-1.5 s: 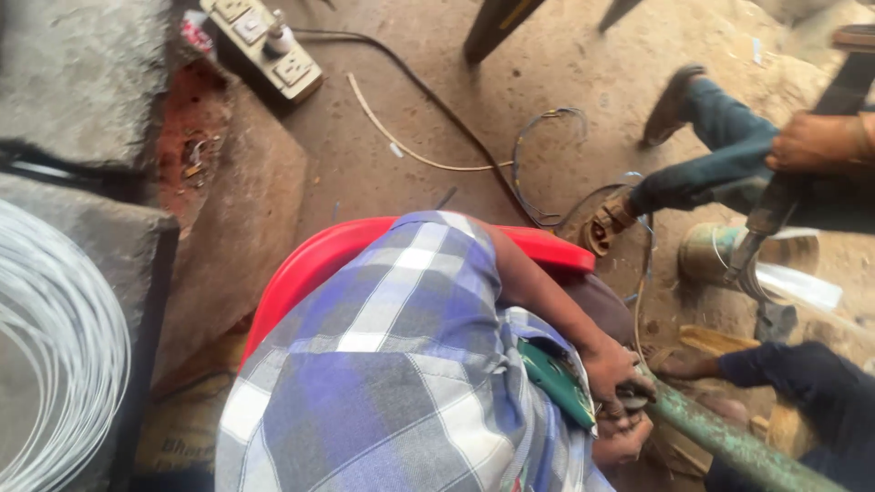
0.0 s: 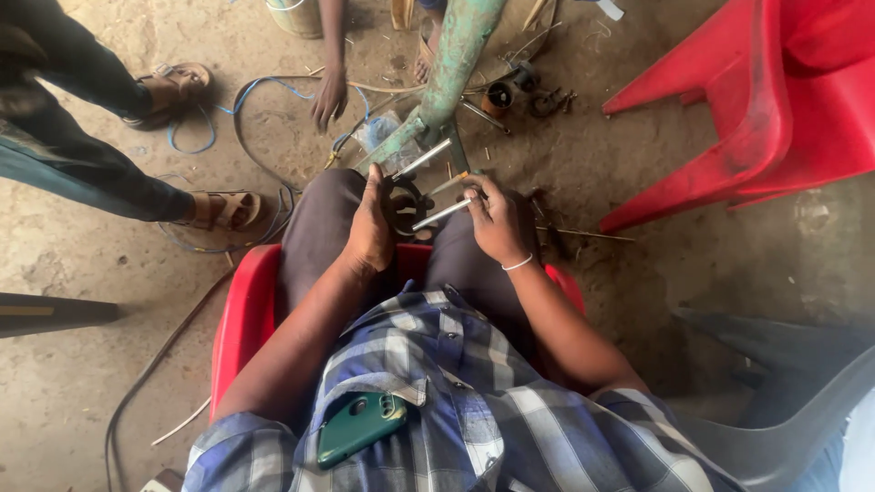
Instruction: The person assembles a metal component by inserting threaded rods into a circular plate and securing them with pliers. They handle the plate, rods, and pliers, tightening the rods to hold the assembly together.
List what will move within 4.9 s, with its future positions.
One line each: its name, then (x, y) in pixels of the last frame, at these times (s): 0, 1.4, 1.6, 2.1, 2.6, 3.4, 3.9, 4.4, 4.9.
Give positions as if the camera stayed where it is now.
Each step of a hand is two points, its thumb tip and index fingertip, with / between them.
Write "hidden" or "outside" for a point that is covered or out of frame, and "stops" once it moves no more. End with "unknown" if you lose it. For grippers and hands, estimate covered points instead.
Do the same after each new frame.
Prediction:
circular metal plate with threaded rods: (414, 201) (403, 207) (406, 204) (402, 202) (428, 208) (396, 209) (376, 199) (341, 181) (352, 190)
left hand: (367, 167)/(415, 174) (339, 177)/(403, 173) (351, 176)/(405, 172) (436, 223)/(376, 160) (448, 215)/(419, 170) (372, 180)/(390, 177) (338, 172)/(378, 185) (303, 159)/(319, 150) (290, 166)/(378, 170)
right hand: (466, 193)/(463, 180) (462, 194)/(456, 183) (462, 196)/(457, 186) (469, 190)/(463, 178) (444, 217)/(443, 202) (482, 180)/(469, 169) (462, 181)/(458, 170) (432, 145)/(424, 127) (378, 155)/(370, 150)

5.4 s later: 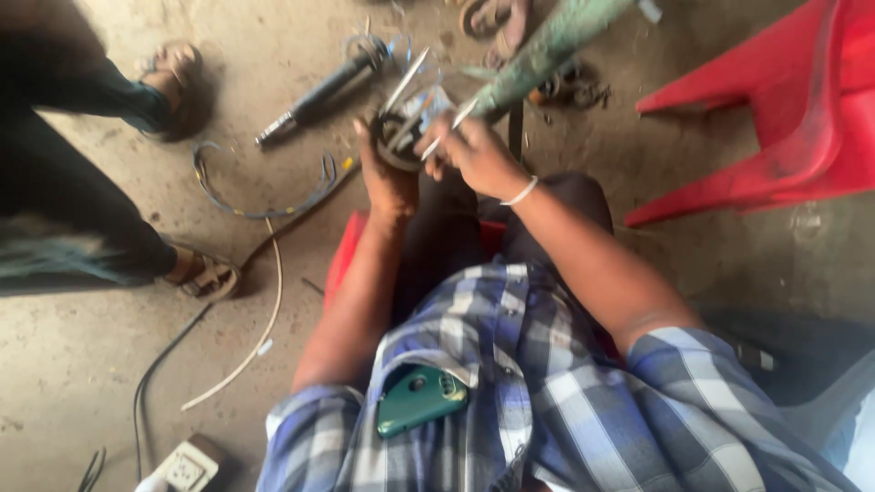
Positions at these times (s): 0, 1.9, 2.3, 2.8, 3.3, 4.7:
circular metal plate with threaded rods: (405, 130) (407, 139) (404, 138) (463, 137) (478, 136) (501, 159)
red-handled pliers: hidden hidden (663, 112) (552, 216) (538, 199) (538, 199)
left hand: (353, 133)/(385, 107) (362, 122)/(391, 107) (353, 125)/(385, 113) (425, 107)/(457, 117) (450, 91)/(476, 114) (513, 177)/(489, 129)
right hand: (443, 125)/(428, 131) outside (647, 111)/(645, 76) (543, 236)/(537, 220) (529, 226)/(527, 204) (526, 229)/(526, 209)

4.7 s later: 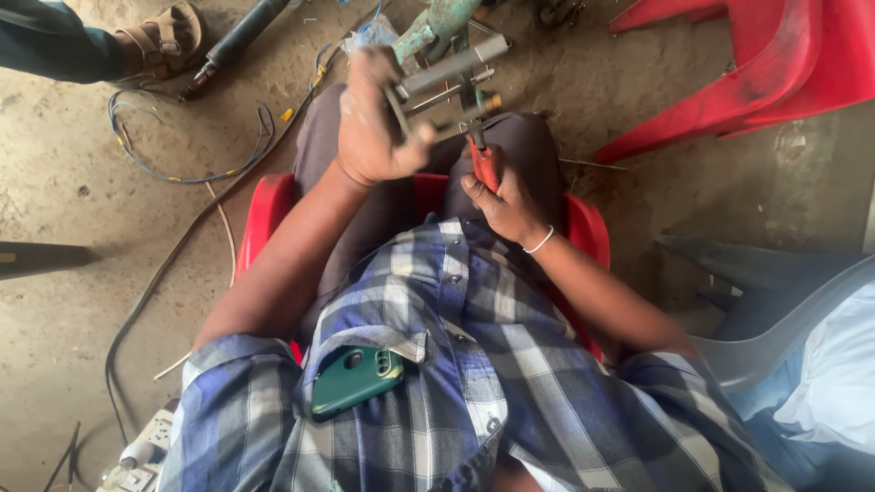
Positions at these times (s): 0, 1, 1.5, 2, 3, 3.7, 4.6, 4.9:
circular metal plate with threaded rods: (417, 102) (405, 82) (405, 84) (402, 89) (422, 84) (453, 126) (458, 64) (456, 64)
red-handled pliers: (479, 144) (489, 129) (488, 130) (487, 131) (509, 146) (502, 143) (540, 129) (536, 129)
left hand: (433, 124)/(398, 67) (356, 30)/(396, 69) (355, 30)/(397, 67) (364, 41)/(404, 86) (404, 66)/(397, 54) (464, 164)/(452, 107) (469, 119)/(436, 79) (484, 124)/(431, 49)
right hand: (466, 179)/(468, 155) (474, 163)/(483, 121) (474, 163)/(482, 121) (480, 174)/(484, 136) (493, 176)/(492, 158) (489, 177)/(489, 179) (515, 160)/(514, 144) (518, 163)/(510, 153)

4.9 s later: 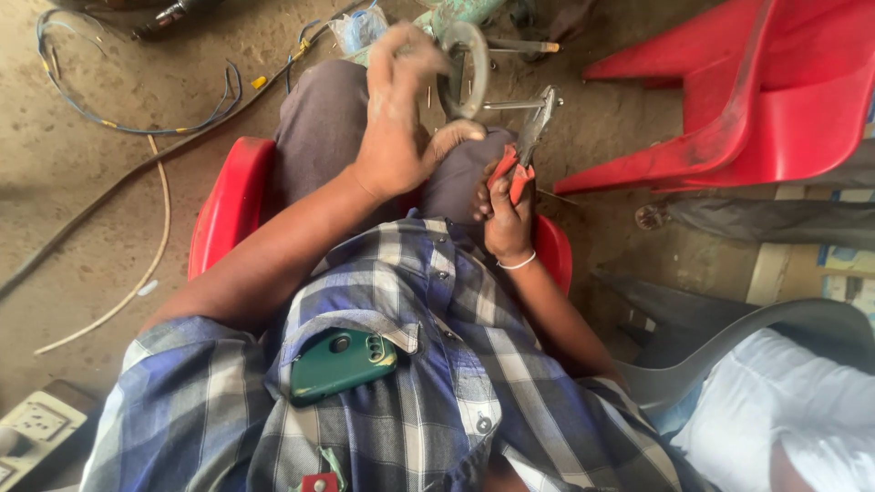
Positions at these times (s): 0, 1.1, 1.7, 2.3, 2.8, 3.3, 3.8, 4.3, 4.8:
circular metal plate with threaded rods: (472, 71) (458, 108) (453, 111) (457, 117) (449, 113) (462, 119) (450, 143) (454, 117) (458, 111)
red-handled pliers: (522, 150) (521, 169) (502, 177) (515, 173) (504, 176) (510, 179) (505, 175) (510, 184) (512, 171)
left hand: (485, 135)/(452, 50) (461, 154)/(444, 66) (425, 151)/(475, 107) (463, 162)/(447, 75) (438, 157)/(459, 76) (436, 164)/(478, 110) (452, 161)/(430, 101) (431, 154)/(479, 100) (455, 161)/(458, 71)
right hand: (501, 179)/(493, 168) (498, 196)/(498, 170) (486, 212)/(482, 210) (493, 198)/(499, 167) (486, 209)/(481, 208) (502, 210)/(484, 202) (480, 199)/(482, 183) (497, 213)/(488, 217) (500, 208)/(490, 177)

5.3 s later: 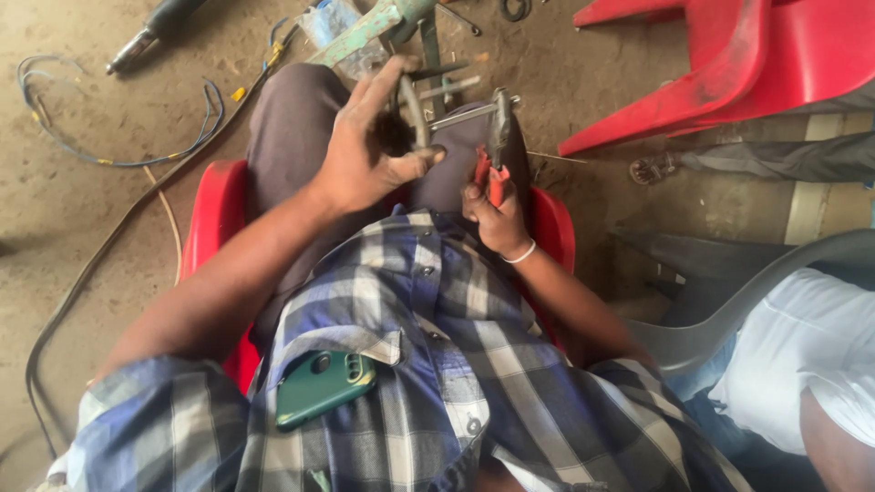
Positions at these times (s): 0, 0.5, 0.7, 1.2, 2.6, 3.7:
circular metal plate with threaded rods: (424, 107) (437, 109) (443, 109) (426, 106) (414, 109) outside
red-handled pliers: (495, 154) (494, 169) (493, 176) (497, 155) (509, 233) (523, 232)
left hand: (435, 158)/(410, 60) (408, 131)/(468, 112) (408, 133)/(468, 131) (436, 156)/(414, 60) (382, 71)/(432, 69) outside
right hand: (468, 186)/(467, 182) (492, 198)/(485, 211) (490, 207)/(485, 220) (480, 188)/(474, 170) (501, 252)/(527, 201) outside

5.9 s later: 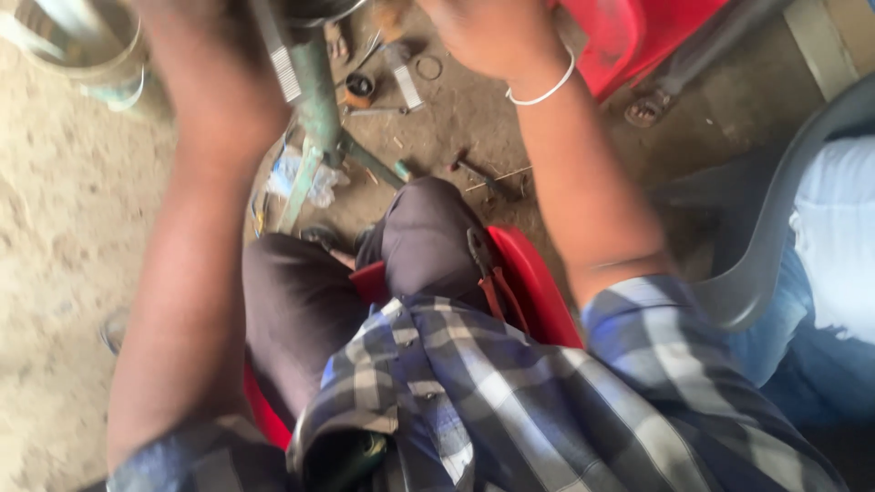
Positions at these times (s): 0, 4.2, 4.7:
circular metal plate with threaded rods: (273, 34) hidden outside
thin flat metal ring: hidden (470, 73) (451, 42)
right hand: (438, 25)/outside (476, 69)/(472, 51) (437, 17)/outside

